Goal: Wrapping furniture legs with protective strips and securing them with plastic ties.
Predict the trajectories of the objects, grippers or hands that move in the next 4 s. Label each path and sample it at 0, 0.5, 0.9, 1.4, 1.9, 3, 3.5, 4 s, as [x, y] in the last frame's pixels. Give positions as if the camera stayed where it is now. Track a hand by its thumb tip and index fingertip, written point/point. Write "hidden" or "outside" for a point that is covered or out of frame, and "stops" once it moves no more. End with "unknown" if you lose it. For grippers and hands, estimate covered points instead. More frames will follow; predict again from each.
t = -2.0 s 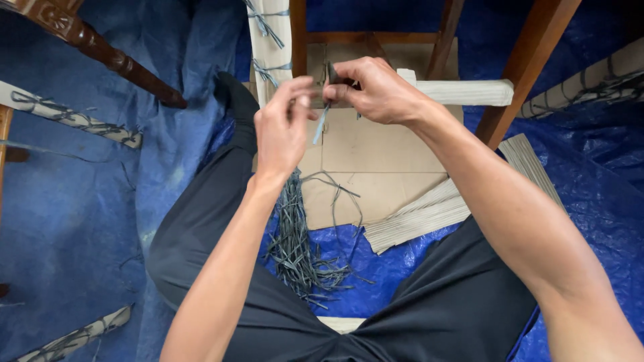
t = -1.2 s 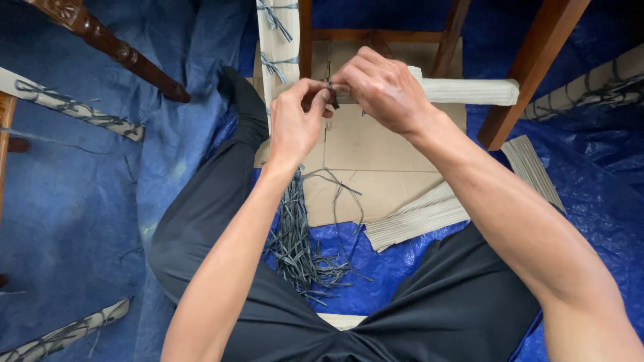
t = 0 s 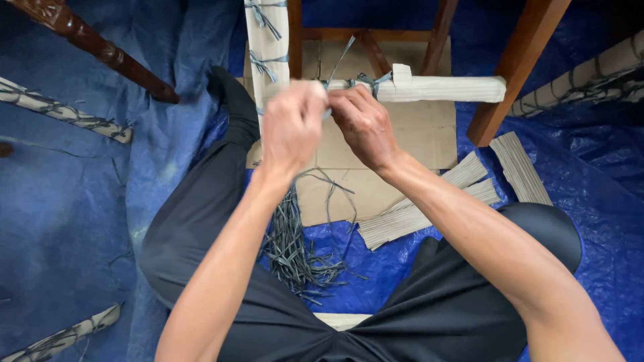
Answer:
left hand: [323, 94]/[322, 103] [329, 81]/[327, 78] [329, 88]/[328, 82] [330, 86]/[324, 82] [326, 85]/[323, 81] [314, 90]/[311, 84] [219, 190]/[211, 176] [262, 200]/[258, 188]
right hand: [335, 113]/[328, 102] [335, 106]/[334, 96] [343, 84]/[344, 81] [340, 79]/[346, 81] [336, 90]/[337, 90] [349, 96]/[356, 94] [376, 170]/[385, 155] [344, 284]/[345, 264]

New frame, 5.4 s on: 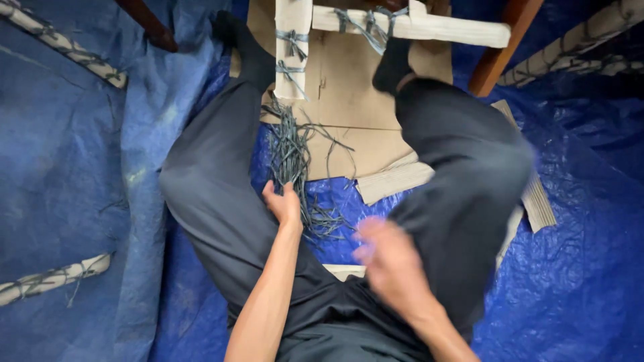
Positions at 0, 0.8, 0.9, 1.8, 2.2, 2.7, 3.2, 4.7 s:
grey-blue plastic tie: hidden hidden hidden hidden hidden [298, 187] [328, 170] [293, 157]
left hand: [289, 183]/[270, 183] [302, 193]/[283, 188] [308, 195]/[289, 189] [321, 203]/[311, 188] [290, 179]/[277, 168] [280, 164]/[271, 165] [283, 163]/[276, 157] [287, 156]/[304, 160]
right hand: [364, 251]/[362, 234] [456, 126]/[469, 121] [452, 118]/[458, 112] [408, 104]/[412, 99] [378, 123]/[384, 102] [301, 186]/[302, 173] [326, 166]/[329, 164] [307, 159]/[307, 157]

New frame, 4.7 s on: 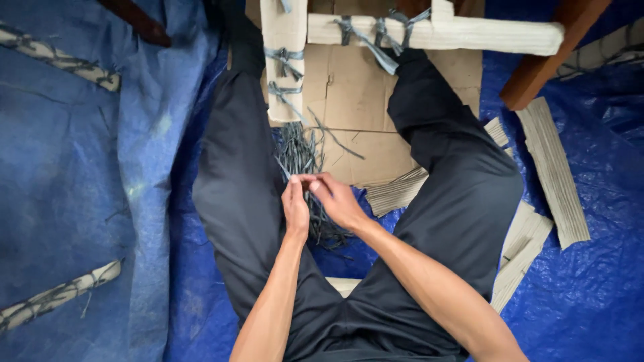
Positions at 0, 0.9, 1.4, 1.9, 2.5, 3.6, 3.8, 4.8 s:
grey-blue plastic tie: [300, 179] [450, 81] [462, 60] [470, 20] [480, 21] [464, 42] [470, 36] [493, 10]
left hand: [293, 178]/[312, 179] [477, 50]/[493, 7] [469, 42]/[461, 11] [478, 16]/[462, 20] [488, 30]/[490, 16] [485, 14]/[472, 11] outside [504, 13]/[494, 12]
right hand: [314, 184]/[314, 179] [458, 72]/[448, 68] [481, 41]/[457, 46] [465, 52]/[444, 69] [508, 27]/[485, 46] [444, 60]/[454, 41] [455, 63]/[438, 80] [491, 10]/[485, 19]

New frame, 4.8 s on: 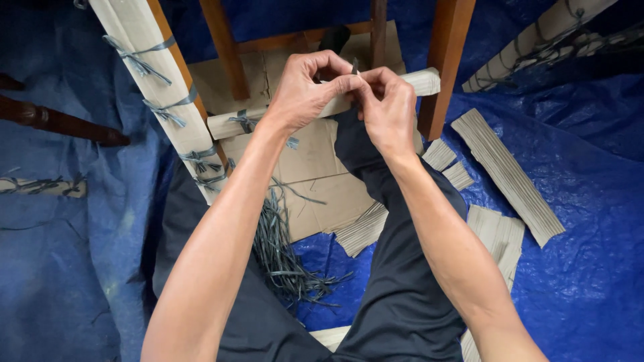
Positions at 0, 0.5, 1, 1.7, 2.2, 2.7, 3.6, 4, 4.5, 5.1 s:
grey-blue plastic tie: [355, 76] [354, 82] [352, 91] [355, 83] [352, 94] [352, 82] [346, 84] [353, 88] [358, 85] [350, 88]
left hand: [360, 80]/[355, 79] [337, 60]/[349, 52] [348, 87]/[355, 71] [355, 74]/[348, 58] [343, 61]/[325, 51] [353, 70]/[340, 56] [348, 62]/[337, 49] [343, 58]/[326, 49] [356, 82]/[339, 67] [335, 57]/[338, 50]
right hand: [356, 76]/[357, 82] [356, 82]/[351, 91] [356, 93]/[357, 84] [358, 88]/[365, 83] [367, 115]/[368, 115] [357, 78]/[357, 85] [354, 108]/[357, 89] [366, 98]/[365, 96] [358, 79]/[360, 78] [352, 88]/[353, 94]

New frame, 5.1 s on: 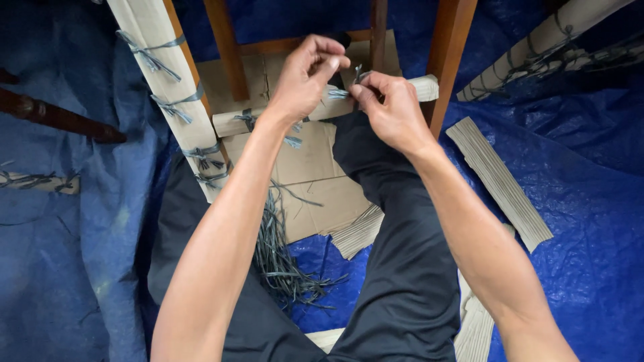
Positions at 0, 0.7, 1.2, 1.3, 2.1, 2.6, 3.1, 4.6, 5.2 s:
grey-blue plastic tie: [351, 88] [360, 94] [360, 91] [361, 89] [362, 95] [363, 95] [363, 97] [357, 101] [357, 101]
grey-blue plastic tie: hidden hidden hidden hidden hidden hidden hidden [298, 197] [301, 223]
left hand: [337, 58]/[340, 51] [352, 94]/[349, 71] [354, 94]/[346, 69] [354, 92]/[346, 69] [354, 88]/[360, 85] [357, 88]/[355, 88] [355, 92]/[350, 86] [291, 238]/[286, 230] [292, 238]/[286, 230]
right hand: [353, 89]/[354, 95] [359, 95]/[362, 92] [358, 91]/[365, 93] [357, 94]/[367, 93] [362, 94]/[372, 90] [366, 94]/[373, 89] [365, 95]/[373, 95] [314, 213]/[317, 212] [307, 241]/[309, 238]

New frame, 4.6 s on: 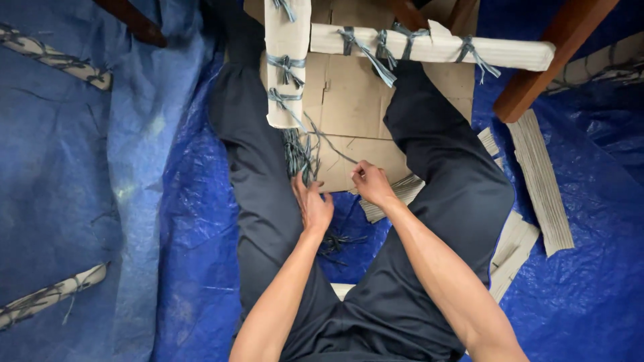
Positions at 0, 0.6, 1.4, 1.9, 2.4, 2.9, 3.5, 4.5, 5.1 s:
grey-blue plastic tie: [340, 153] [333, 181] [436, 120] [486, 31] [523, 5] [527, 7] [506, 18] [493, 36] [519, 16]
left hand: [324, 193]/[320, 183] [322, 193]/[316, 183] [330, 193]/[322, 177] [509, 6]/[483, 12] [518, 8]/[506, 3] [513, 18]/[522, 5] [510, 22]/[516, 4] outside [528, 16]/[513, 13]
right hand: [353, 173]/[355, 173] [336, 199]/[338, 198] [438, 116]/[435, 117] [476, 63]/[480, 54] [497, 68]/[482, 76] outside/[538, 2] outside [480, 76]/[469, 85] [527, 10]/[518, 15]

